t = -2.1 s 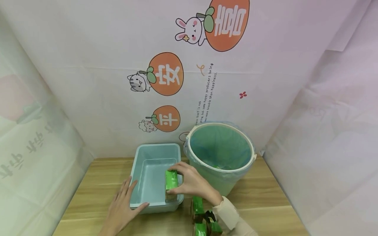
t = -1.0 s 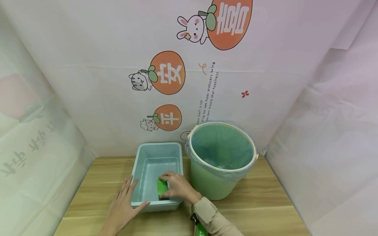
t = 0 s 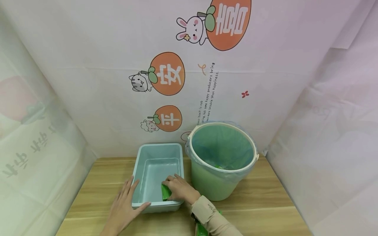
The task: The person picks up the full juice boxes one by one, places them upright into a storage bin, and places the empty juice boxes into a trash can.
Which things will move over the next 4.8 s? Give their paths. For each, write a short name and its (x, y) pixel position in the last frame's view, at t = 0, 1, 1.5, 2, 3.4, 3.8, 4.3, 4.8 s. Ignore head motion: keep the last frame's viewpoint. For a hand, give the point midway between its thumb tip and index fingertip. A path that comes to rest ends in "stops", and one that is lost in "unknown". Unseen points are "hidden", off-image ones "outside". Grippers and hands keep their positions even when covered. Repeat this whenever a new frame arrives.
right hand: (168, 193) (188, 196) (203, 205) (209, 207) (216, 221) stops

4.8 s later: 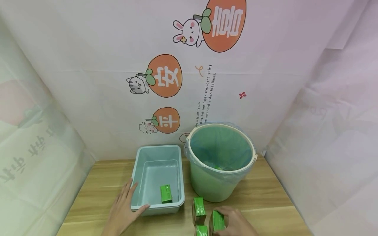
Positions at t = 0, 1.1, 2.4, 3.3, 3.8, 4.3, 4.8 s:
green juice box: (217, 223) (212, 206) (176, 183) (154, 185) (148, 188) (146, 190) (146, 192)
right hand: (217, 221) (211, 202) (174, 180) (153, 181) (147, 184) (144, 188) (145, 193)

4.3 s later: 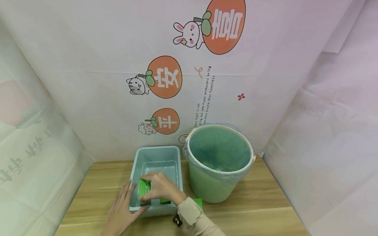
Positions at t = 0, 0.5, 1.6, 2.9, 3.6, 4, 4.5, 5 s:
right hand: (143, 189) (144, 194) (149, 198) (149, 197) (149, 195) (151, 194) (157, 193) (164, 196)

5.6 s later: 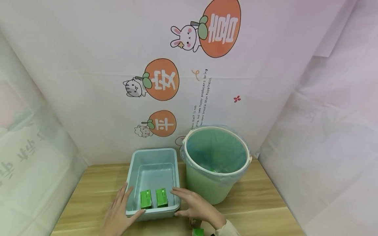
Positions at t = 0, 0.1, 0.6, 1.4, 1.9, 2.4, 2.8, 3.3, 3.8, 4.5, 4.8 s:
green juice box: (196, 210) (196, 210) (196, 210) (198, 218) (197, 217) (197, 215) (197, 214) (195, 206) (190, 199) (185, 187) (177, 184)
right hand: (176, 203) (179, 204) (189, 211) (195, 214) (195, 211) (195, 211) (196, 207) (193, 199) (189, 193) (184, 181) (176, 178)

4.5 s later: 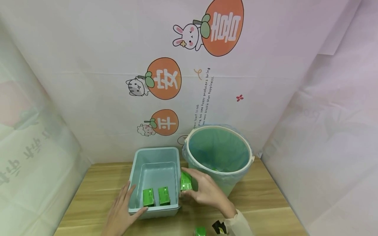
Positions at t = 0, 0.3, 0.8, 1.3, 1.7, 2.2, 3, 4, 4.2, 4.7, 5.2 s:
green juice box: (185, 185) (178, 182) (168, 177) (162, 172) (159, 170) (158, 167) (159, 171) (164, 174) (164, 176) stops
right hand: (186, 180) (178, 176) (168, 170) (162, 165) (159, 162) (157, 161) (159, 165) (165, 172) (165, 176) stops

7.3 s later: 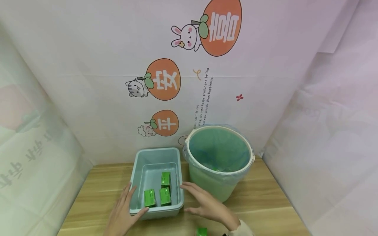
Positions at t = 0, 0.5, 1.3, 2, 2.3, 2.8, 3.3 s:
right hand: (186, 198) (199, 217) (199, 230) (197, 233) stops

